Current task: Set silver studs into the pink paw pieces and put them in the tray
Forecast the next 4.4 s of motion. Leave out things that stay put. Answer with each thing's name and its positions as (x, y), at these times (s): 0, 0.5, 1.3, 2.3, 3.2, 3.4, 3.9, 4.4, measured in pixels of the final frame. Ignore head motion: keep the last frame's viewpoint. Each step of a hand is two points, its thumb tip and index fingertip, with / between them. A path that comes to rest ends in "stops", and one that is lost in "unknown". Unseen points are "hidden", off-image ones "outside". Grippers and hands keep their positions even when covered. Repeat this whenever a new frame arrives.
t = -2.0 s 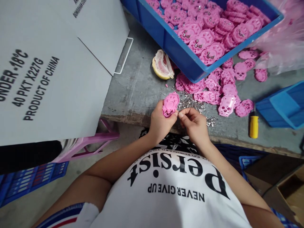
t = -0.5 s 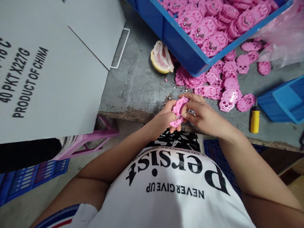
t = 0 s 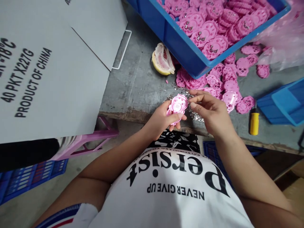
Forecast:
pink plastic paw piece: (178, 108) (155, 99) (149, 97) (157, 105) (160, 104) (159, 104) (161, 105) (167, 104)
left hand: (184, 116)/(182, 107) (163, 101)/(159, 97) (146, 95)/(154, 91) (160, 103)/(161, 100) (164, 103)/(164, 100) (164, 104)/(164, 100) (167, 106)/(166, 101) (176, 113)/(172, 105)
right hand: (189, 104)/(189, 103) (180, 107)/(178, 106) (168, 112)/(167, 113) (180, 103)/(182, 107) (198, 106)/(196, 107) (196, 107)/(195, 106) (200, 104)/(199, 105) (189, 107)/(187, 106)

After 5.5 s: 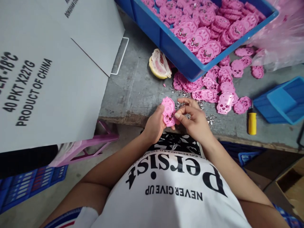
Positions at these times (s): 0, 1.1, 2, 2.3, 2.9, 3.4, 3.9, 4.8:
pink plastic paw piece: (169, 112) (171, 111) (172, 112) (171, 111) (157, 111) (153, 111) (161, 110) (164, 105)
left hand: (166, 102)/(174, 104) (174, 118)/(174, 96) (179, 119)/(176, 98) (176, 117)/(175, 97) (165, 117)/(160, 102) (162, 116)/(158, 102) (169, 117)/(166, 102) (179, 110)/(173, 102)
right hand: (176, 113)/(177, 119) (178, 113)/(180, 118) (179, 114)/(181, 118) (179, 112)/(183, 114) (179, 96)/(176, 96) (181, 98)/(177, 101) (190, 96)/(191, 97) (175, 112)/(179, 109)

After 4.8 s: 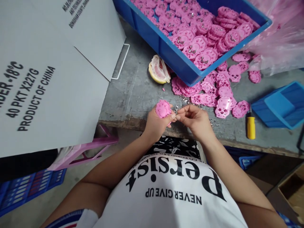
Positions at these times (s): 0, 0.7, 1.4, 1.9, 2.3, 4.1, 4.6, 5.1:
pink plastic paw piece: (163, 110) (164, 112) (169, 118) (169, 118) (166, 111) hidden hidden hidden
left hand: (177, 115)/(172, 107) (170, 115)/(169, 101) (180, 127)/(173, 110) (180, 126)/(173, 108) (172, 114)/(168, 101) unknown
right hand: (173, 117)/(178, 114) (178, 113)/(181, 117) (176, 117)/(178, 120) (176, 118)/(180, 119) (210, 113)/(211, 113) unknown

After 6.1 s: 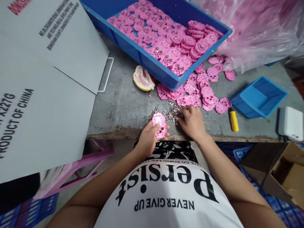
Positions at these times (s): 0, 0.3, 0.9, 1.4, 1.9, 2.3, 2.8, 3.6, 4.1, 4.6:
pink plastic paw piece: (160, 125) (158, 126) (161, 116) (160, 116) (165, 120) (167, 123) (169, 124) (169, 124) (164, 123) (160, 123)
left hand: (163, 124)/(163, 121) (162, 125)/(163, 122) (170, 125)/(166, 116) (168, 123)/(163, 118) (154, 108)/(169, 111) (157, 112)/(174, 115) (161, 114)/(171, 112) (163, 113)/(173, 116) (171, 130)/(167, 118) (166, 128)/(162, 118)
right hand: (178, 117)/(178, 114) (179, 113)/(179, 115) (174, 116)/(176, 120) (167, 123)/(171, 127) (170, 123)/(171, 128) (170, 126)/(171, 130) (169, 126)/(173, 131) (170, 127)/(172, 128) (185, 113)/(185, 113) (174, 112)/(172, 114)

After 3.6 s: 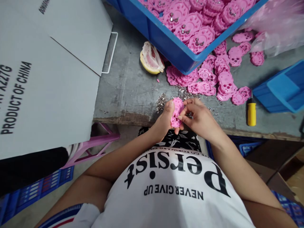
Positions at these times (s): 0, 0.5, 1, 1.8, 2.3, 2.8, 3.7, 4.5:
pink plastic paw piece: (177, 112) (172, 111) (167, 110) (165, 105) (168, 104) (171, 107) (170, 111) (167, 105)
left hand: (174, 98)/(183, 103) (180, 118)/(176, 106) (175, 116)/(170, 105) (180, 108)/(169, 103) (182, 110)/(172, 102) (179, 116)/(174, 93) (181, 121)/(173, 103) (174, 113)/(167, 91)
right hand: (179, 115)/(181, 117) (197, 101)/(197, 101) (183, 100)/(180, 102) (176, 111)/(176, 109) (179, 111)/(183, 114) (181, 109)/(183, 113) (179, 109)/(181, 115) (177, 108)/(181, 109)

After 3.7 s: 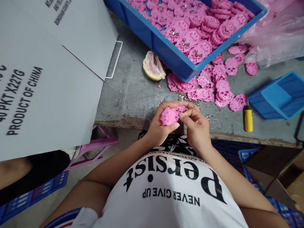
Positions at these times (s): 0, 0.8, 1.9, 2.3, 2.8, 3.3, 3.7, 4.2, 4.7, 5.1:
pink plastic paw piece: (171, 115) (168, 110) (133, 99) (136, 102) (142, 105) (144, 105) (145, 106) (145, 106) (159, 110) (159, 110)
left hand: (182, 126)/(174, 108) (175, 117)/(168, 96) (143, 103)/(134, 92) (144, 106)/(139, 95) (150, 109)/(145, 99) (151, 109)/(147, 99) (152, 110)/(148, 100) (152, 110)/(148, 100) (167, 117)/(160, 108) (167, 118)/(161, 110)
right hand: (180, 114)/(182, 120) (178, 113)/(181, 114) (176, 120)/(173, 117) (167, 112)/(168, 114) (170, 110)/(171, 112) (167, 110)/(168, 114) (172, 109)/(171, 111) (168, 109)/(168, 112) (169, 113)/(170, 118) (169, 114)/(170, 120)

